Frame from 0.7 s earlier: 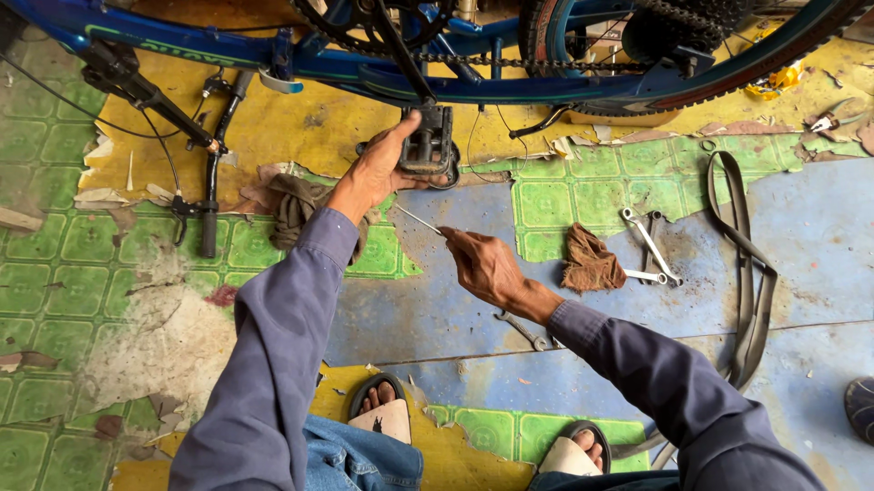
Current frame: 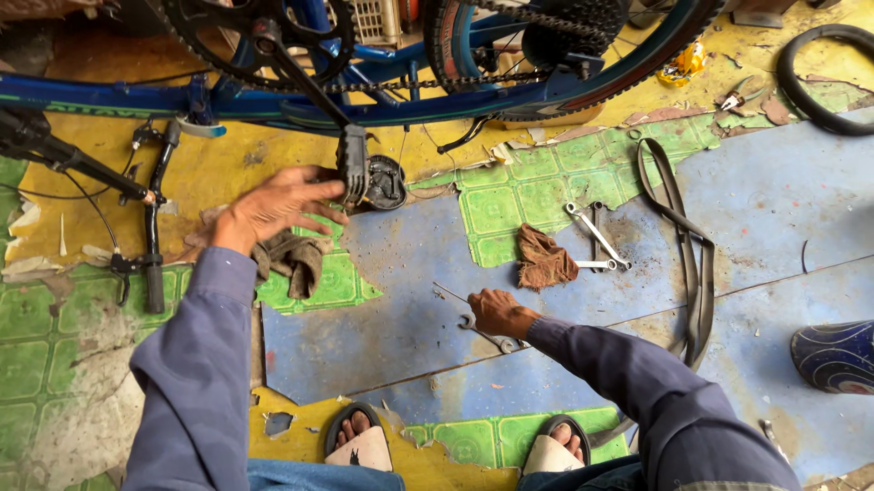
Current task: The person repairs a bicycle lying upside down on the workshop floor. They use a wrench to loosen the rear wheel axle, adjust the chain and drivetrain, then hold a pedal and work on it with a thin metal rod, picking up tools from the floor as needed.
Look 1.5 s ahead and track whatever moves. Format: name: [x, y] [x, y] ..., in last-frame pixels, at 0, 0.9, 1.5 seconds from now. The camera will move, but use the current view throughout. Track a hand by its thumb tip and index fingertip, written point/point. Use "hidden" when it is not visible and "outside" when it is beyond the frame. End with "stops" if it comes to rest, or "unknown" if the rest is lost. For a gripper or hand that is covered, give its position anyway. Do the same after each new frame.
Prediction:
black bicycle pedal with crank: [352, 164] [63, 21] [382, 47]
left hand: [335, 188]/[331, 177] [91, 40]/[82, 35] [387, 57]/[395, 69]

